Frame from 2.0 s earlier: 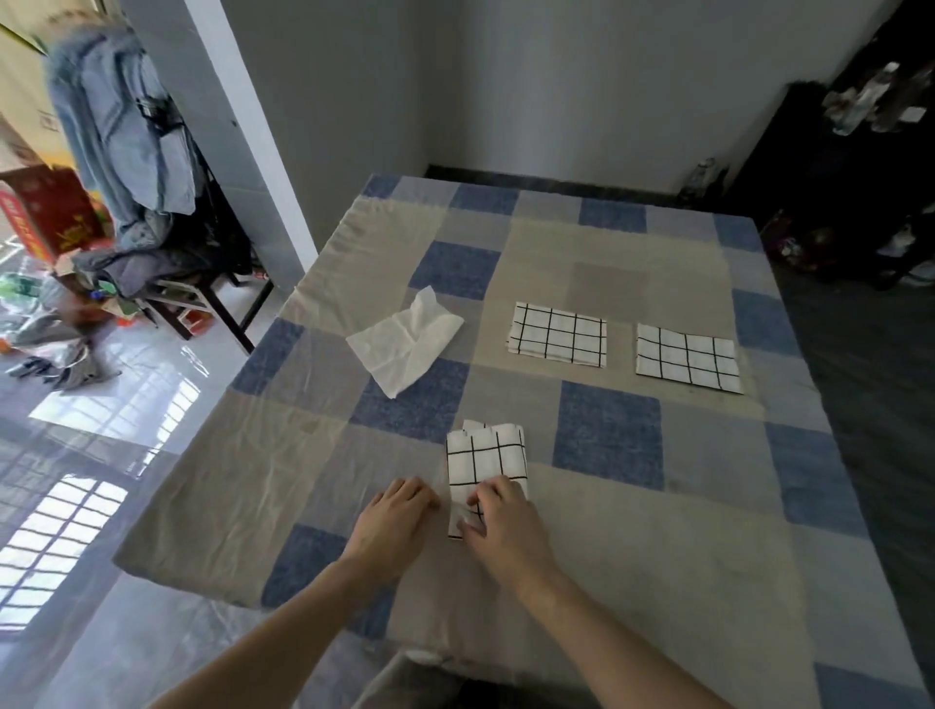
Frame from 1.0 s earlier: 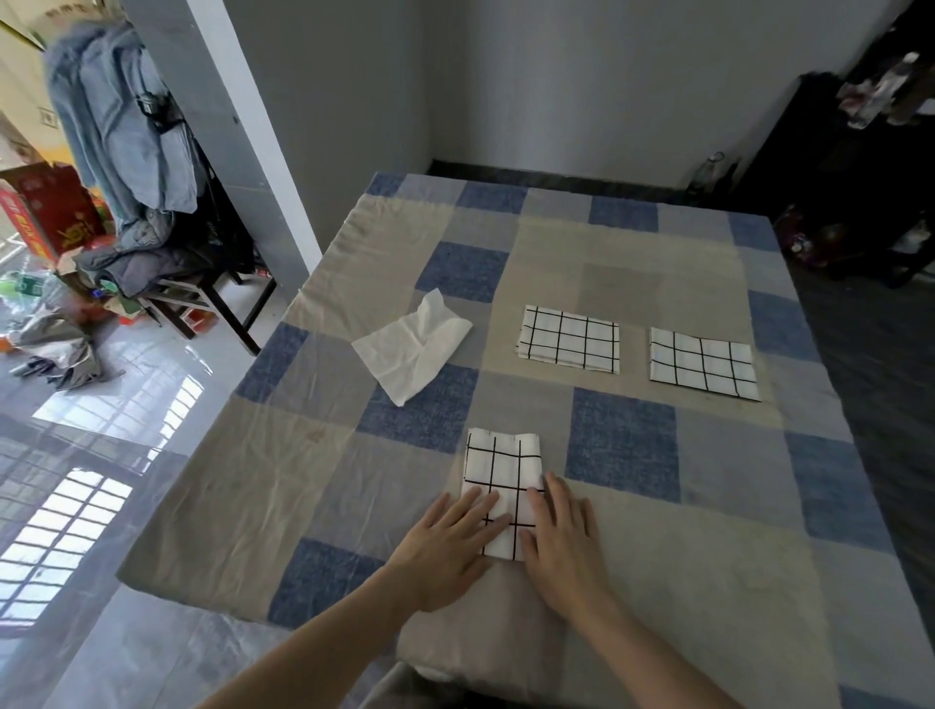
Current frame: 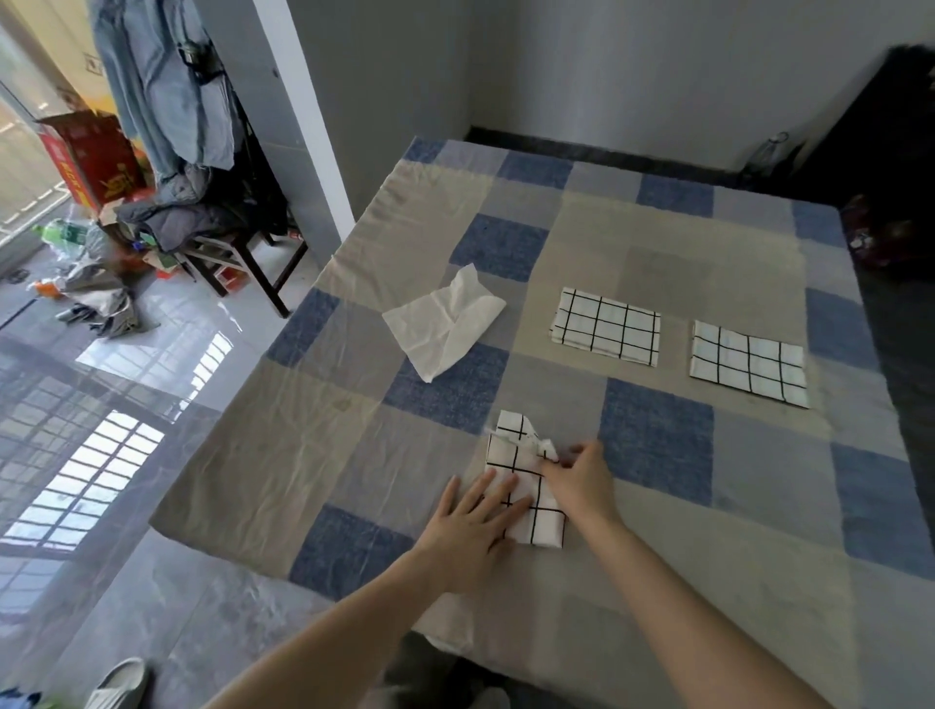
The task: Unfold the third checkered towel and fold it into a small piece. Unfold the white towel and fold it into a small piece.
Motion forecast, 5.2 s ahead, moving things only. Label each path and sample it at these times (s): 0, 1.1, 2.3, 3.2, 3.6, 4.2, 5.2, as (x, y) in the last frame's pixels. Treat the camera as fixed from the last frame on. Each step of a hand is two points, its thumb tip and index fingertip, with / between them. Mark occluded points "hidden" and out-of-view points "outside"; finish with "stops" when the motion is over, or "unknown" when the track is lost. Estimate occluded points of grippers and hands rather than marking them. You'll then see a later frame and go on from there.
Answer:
white checkered towel: (524, 482) (119, 429) (249, 258) (396, 281) (412, 268) (488, 274) (475, 295)
plain white towel: (444, 323) (444, 323) (444, 323) (438, 321) (449, 303) (460, 189) (452, 173)
left hand: (513, 536)/(528, 492) (19, 446)/(40, 412) (244, 242)/(279, 213) (427, 285)/(447, 284) (463, 254)/(476, 261) (456, 138)/(467, 142) (436, 265)/(460, 287)
right hand: (533, 459)/(563, 451) (149, 383)/(151, 382) (292, 251)/(278, 249) (407, 283)/(403, 277) (432, 267)/(428, 259) (494, 284)/(498, 286) (454, 317)/(464, 325)

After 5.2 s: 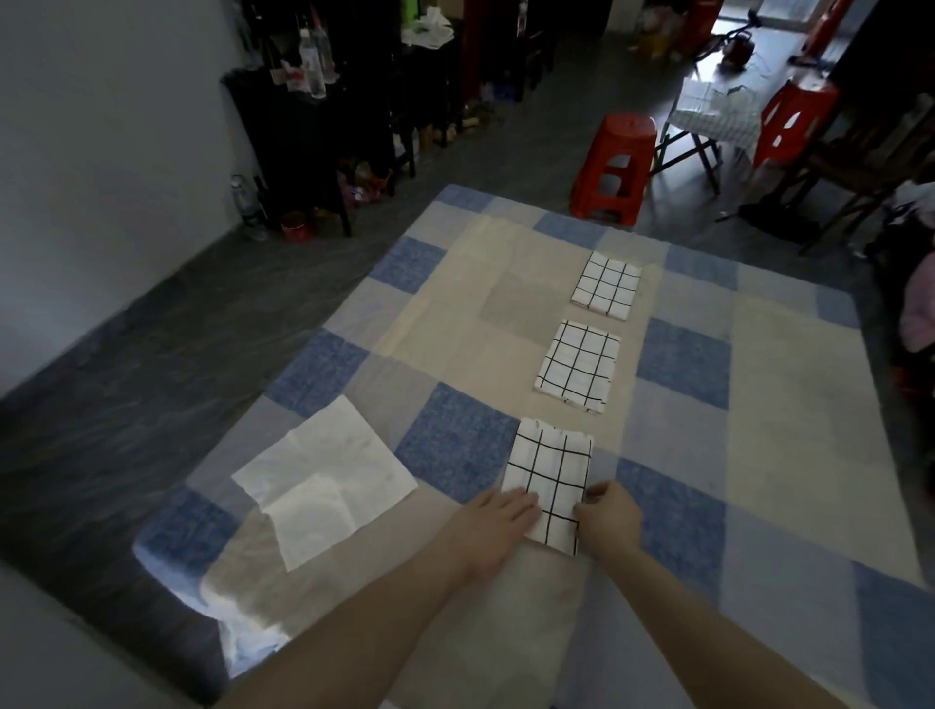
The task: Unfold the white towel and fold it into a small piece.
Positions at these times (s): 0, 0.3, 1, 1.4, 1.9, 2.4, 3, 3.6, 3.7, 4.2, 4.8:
plain white towel: (324, 479) (316, 473) (341, 482) (421, 547) (501, 585) (495, 578) (515, 602) outside (644, 677) (643, 636) (643, 636)
left hand: (511, 526)/(536, 499) (390, 491)/(385, 459) (316, 488)/(319, 487) (427, 518)/(433, 517) (461, 538)/(473, 539) (438, 595)/(436, 595) (463, 564)/(461, 564) (611, 592)/(613, 591) (623, 556)/(625, 556) (654, 662)/(671, 612) outside/(584, 665)
right hand: (584, 513)/(588, 502) (568, 504)/(571, 517) (533, 504)/(537, 498) (451, 544)/(432, 487) (598, 659)/(611, 665) (544, 624)/(540, 614) (600, 592)/(597, 605) (745, 655)/(741, 667) (755, 624)/(753, 633) (663, 646)/(673, 598) outside

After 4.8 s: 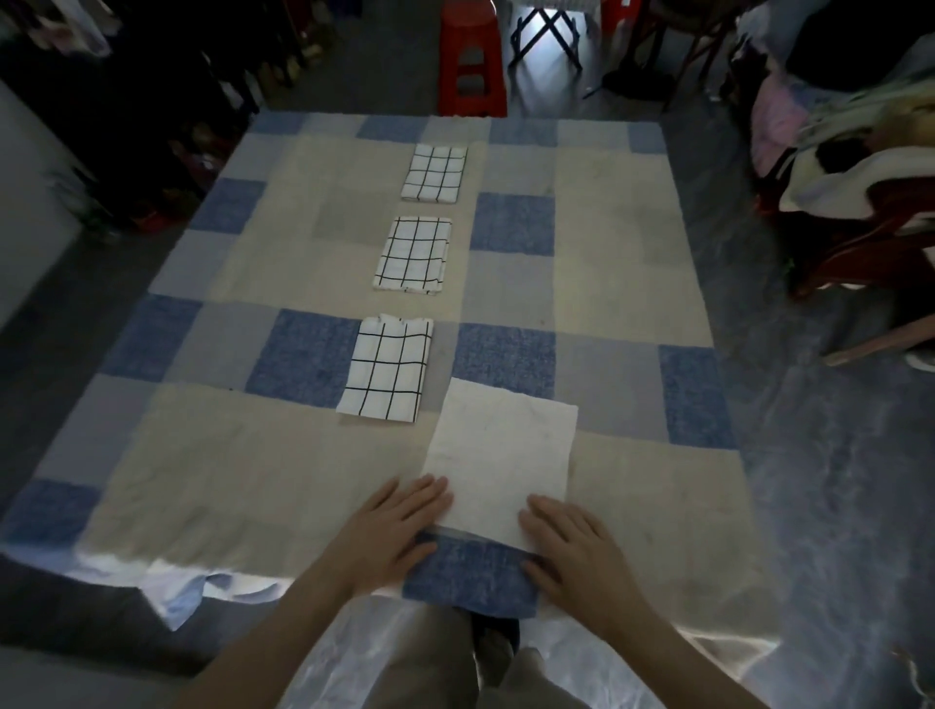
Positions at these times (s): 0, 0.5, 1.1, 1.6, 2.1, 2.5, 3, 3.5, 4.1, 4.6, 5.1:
plain white towel: (501, 460) (505, 450) (508, 435) (509, 432) (510, 427) (512, 426) (485, 416) (468, 425) (465, 415) (461, 414) (425, 437)
left hand: (434, 539)/(445, 495) (430, 477)/(429, 479) (465, 378)/(463, 384) (463, 376)/(460, 382) (504, 449)/(515, 413) (493, 435)/(486, 395) (472, 485)/(477, 455) (452, 496)/(459, 478) (465, 487)/(474, 448) (450, 478)/(449, 446) (428, 442)/(437, 433)
right hand: (528, 572)/(527, 529) (515, 535)/(533, 526) (571, 437)/(586, 450) (570, 418)/(581, 431) (567, 417)/(578, 410) (567, 414)/(574, 411) (510, 375)/(511, 364) (444, 387)/(452, 386) (496, 409)/(499, 386) (482, 402)/(488, 394) (439, 414)/(432, 397)

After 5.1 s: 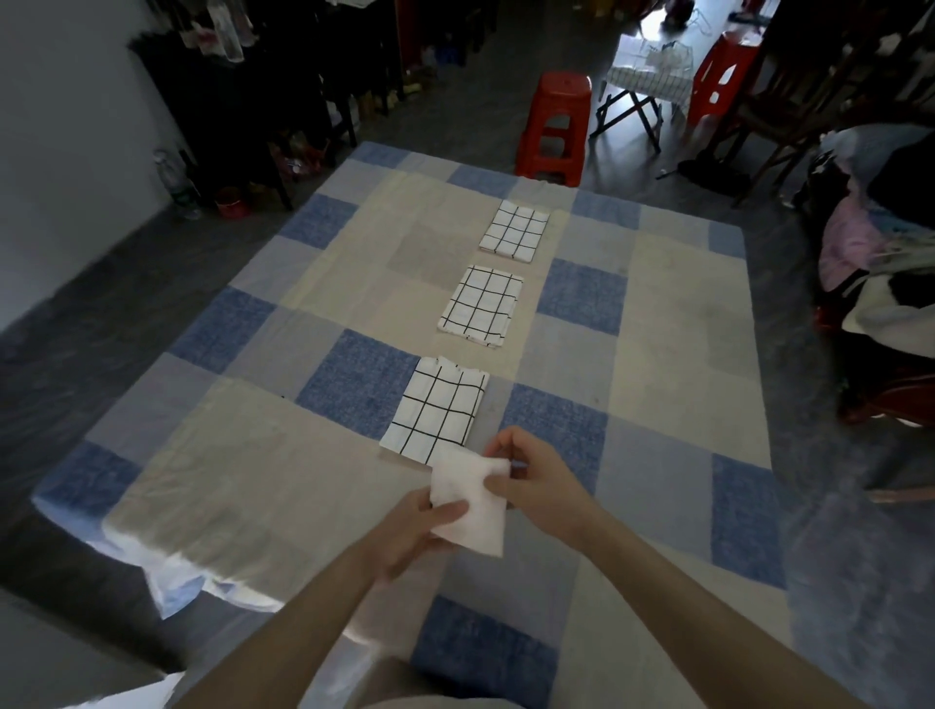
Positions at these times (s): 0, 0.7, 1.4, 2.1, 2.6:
plain white towel: (469, 498) (375, 512) (392, 532) stops
left hand: (474, 507)/(478, 495) (358, 539)/(361, 527) (361, 553)/(396, 523) (362, 549)/(396, 499) (362, 549)/(398, 500)
right hand: (490, 481)/(489, 463) (415, 492)/(412, 474) (426, 513)/(423, 489) (440, 557)/(464, 533) (420, 559)/(440, 527)

